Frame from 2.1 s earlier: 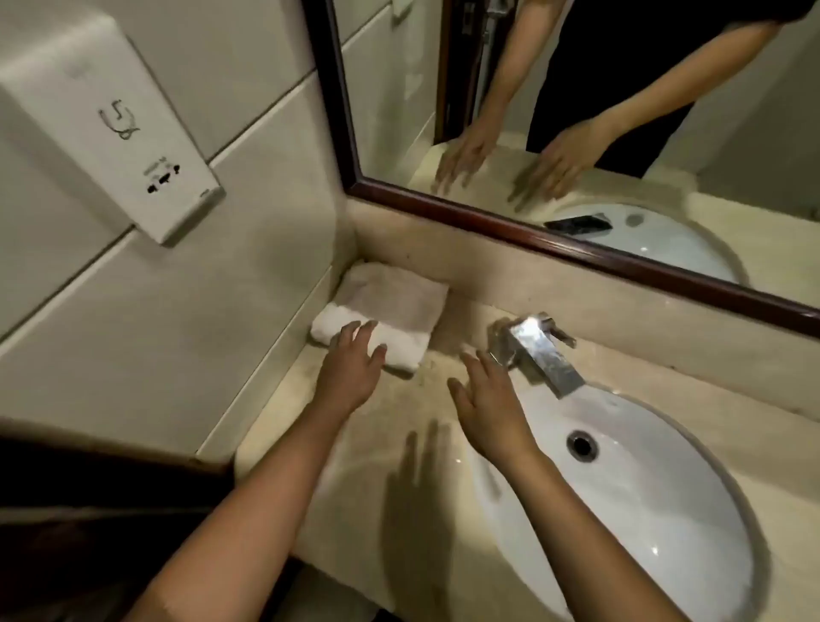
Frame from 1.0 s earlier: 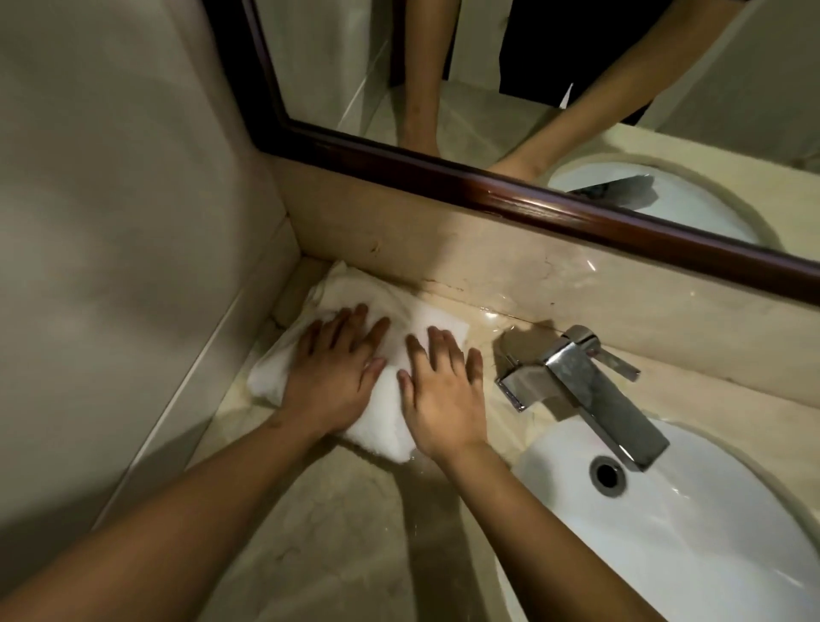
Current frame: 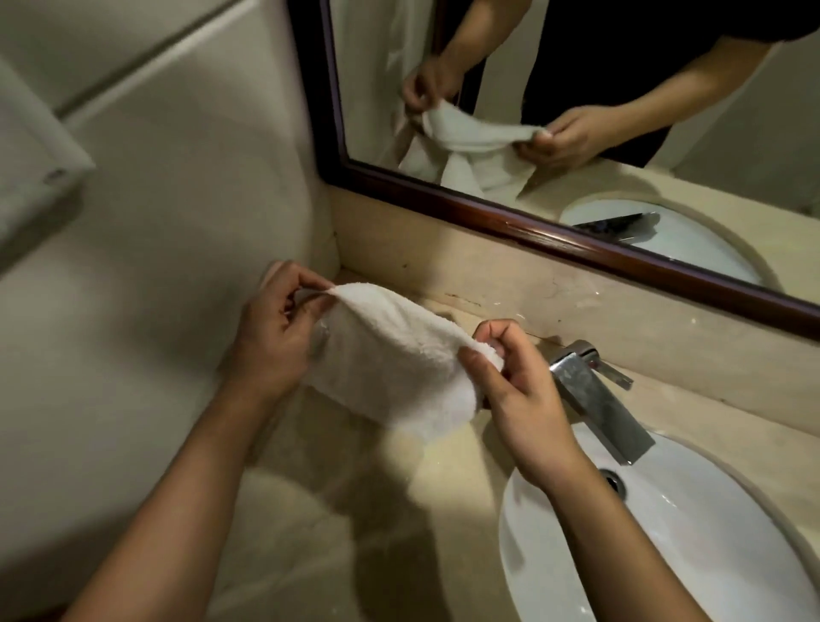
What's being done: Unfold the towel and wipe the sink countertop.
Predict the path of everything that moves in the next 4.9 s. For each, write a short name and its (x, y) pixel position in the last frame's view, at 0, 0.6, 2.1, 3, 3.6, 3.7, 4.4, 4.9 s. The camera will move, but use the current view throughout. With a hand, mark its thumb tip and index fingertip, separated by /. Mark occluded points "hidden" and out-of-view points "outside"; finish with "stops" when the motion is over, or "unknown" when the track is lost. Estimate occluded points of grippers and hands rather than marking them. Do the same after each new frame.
white towel with dark red emblem: (395, 363) (383, 396) (387, 387) (413, 348) (364, 404) (359, 404) (414, 356) (392, 414)
left hand: (330, 294)/(331, 294) (365, 302)/(372, 302) (356, 350)/(324, 342) (359, 295)/(332, 298) (361, 398)/(343, 362) (366, 415)/(346, 371) (407, 345)/(416, 312) (384, 417)/(378, 377)
right hand: (465, 349)/(468, 349) (448, 355)/(453, 349) (424, 332)/(430, 317) (524, 243)/(520, 251) (385, 359)/(403, 325) (370, 367)/(390, 333) (441, 352)/(475, 324) (425, 404)/(444, 364)

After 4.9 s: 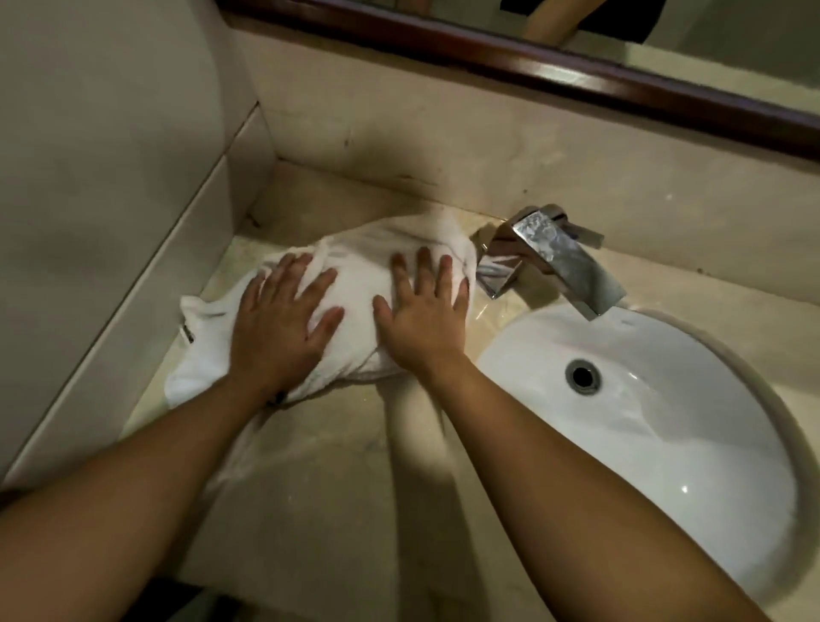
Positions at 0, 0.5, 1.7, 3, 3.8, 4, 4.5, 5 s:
white towel with dark red emblem: (343, 308) (398, 404) (316, 310) (282, 479) (315, 478) (329, 491) (480, 558) (490, 558)
left hand: (334, 311)/(326, 272) (407, 416)/(366, 387) (305, 317)/(303, 275) (313, 528)/(259, 513) (354, 429)/(338, 360) (368, 447)/(363, 372) (484, 484)/(444, 429) (467, 494)/(470, 423)
right hand: (379, 294)/(400, 253) (422, 360)/(407, 311) (360, 293)/(385, 269) (297, 443)/(264, 408) (248, 567)/(290, 494) (277, 577)/(317, 504) outside/(511, 559) (454, 590)/(526, 555)

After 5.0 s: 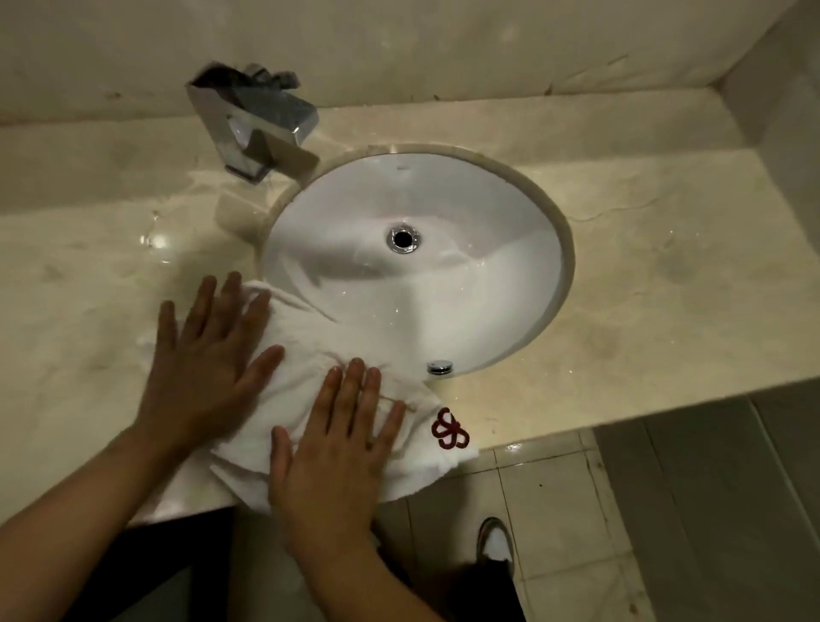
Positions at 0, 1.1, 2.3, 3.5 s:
white towel with dark red emblem: (314, 391) (549, 391) (683, 353) (712, 246)
left hand: (273, 350)/(257, 292) (533, 403)/(513, 353) (674, 359)/(662, 309) (710, 304)/(669, 258)
right hand: (284, 427)/(343, 374) (585, 418)/(619, 378) (751, 330)/(788, 325) (722, 195)/(738, 181)

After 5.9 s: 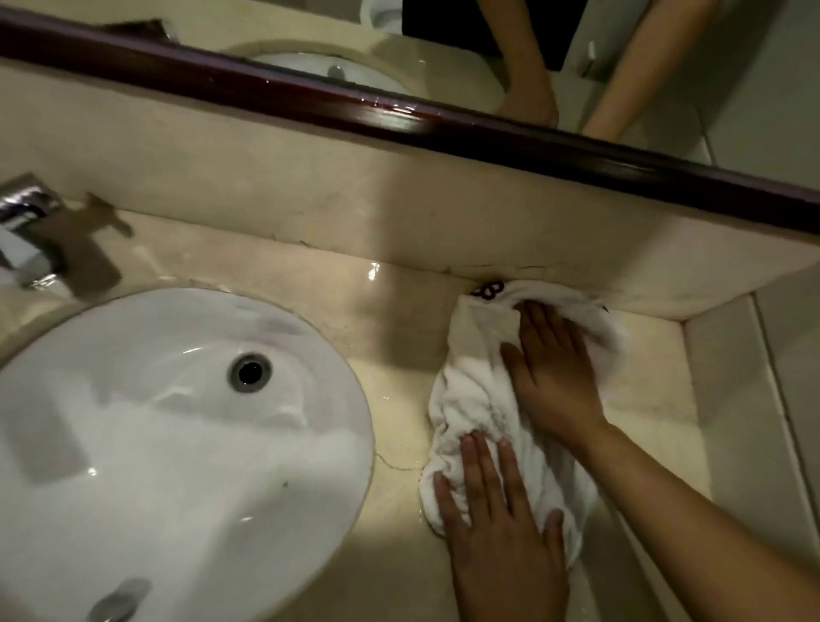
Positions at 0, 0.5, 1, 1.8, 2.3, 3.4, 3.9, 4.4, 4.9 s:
white towel with dark red emblem: hidden hidden hidden (445, 353) (362, 330) (331, 289) (239, 253) (230, 241) (290, 264)

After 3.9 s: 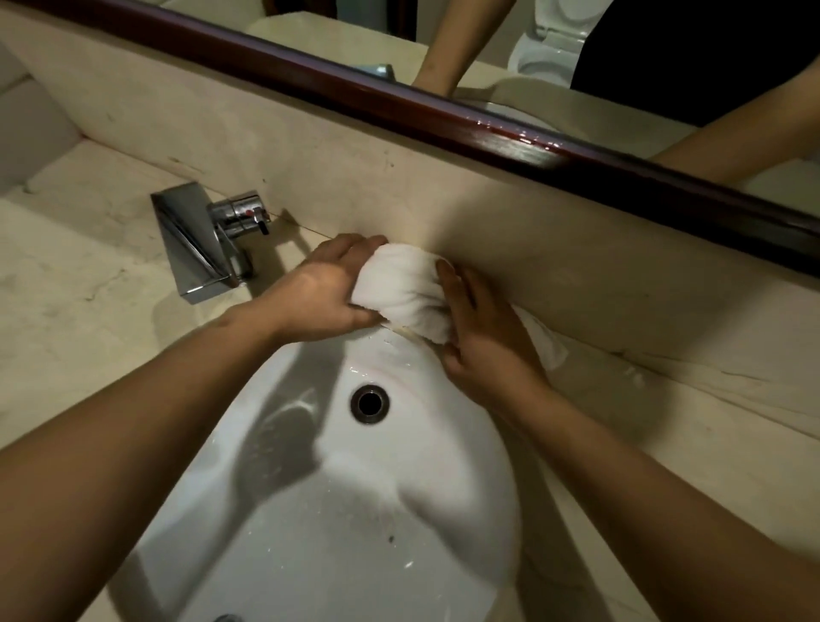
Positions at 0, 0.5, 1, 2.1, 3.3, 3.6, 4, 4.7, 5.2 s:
white towel with dark red emblem: (410, 292) (402, 278) (460, 314) (356, 289) (476, 348) (475, 350) (722, 542) outside outside
left hand: (382, 314)/(385, 234) (384, 285)/(367, 253) (435, 311)/(431, 271) (329, 278)/(307, 259) (473, 310)/(461, 297) (471, 318)/(459, 307) (768, 507)/(747, 474) outside outside
right hand: (439, 337)/(447, 270) (420, 298)/(427, 266) (505, 338)/(504, 316) (403, 294)/(376, 262) (506, 337)/(515, 310) (501, 349)/(506, 325) (787, 575)/(787, 551) outside outside

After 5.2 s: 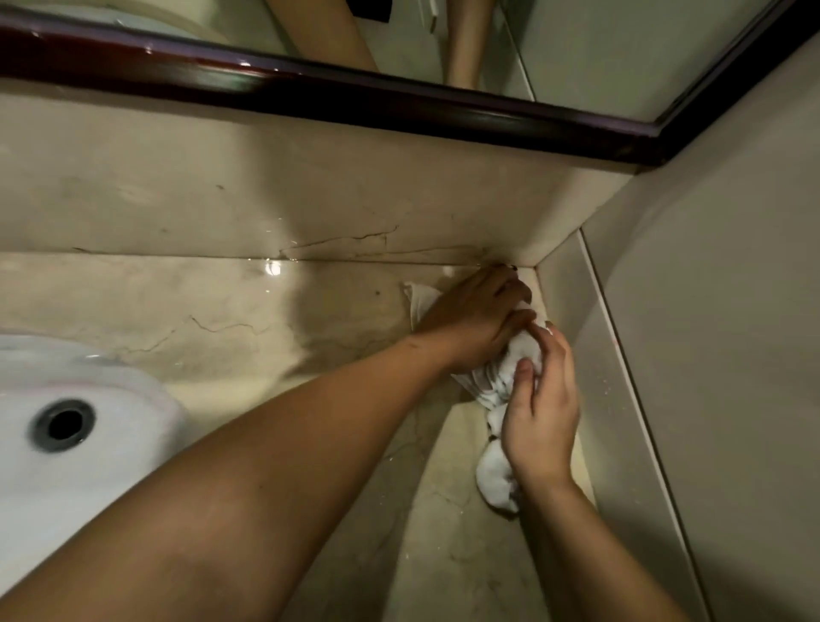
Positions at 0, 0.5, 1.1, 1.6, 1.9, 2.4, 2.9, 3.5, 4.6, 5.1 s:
white towel with dark red emblem: (497, 378) (289, 375) (386, 518) (462, 579) (442, 565) outside outside outside (197, 411) (328, 401)
left hand: (526, 311)/(518, 305) (275, 304)/(271, 284) (407, 452)/(411, 402) outside/(500, 621) outside outside outside outside (281, 459)/(231, 431) (376, 524)/(347, 450)
right hand: (531, 358)/(534, 323) (304, 352)/(292, 318) (423, 519)/(422, 476) (510, 529)/(497, 500) (453, 533)/(471, 461) (329, 601)/(373, 546) (193, 613)/(229, 530) outside/(435, 590) (171, 361)/(152, 322) (339, 400)/(394, 334)

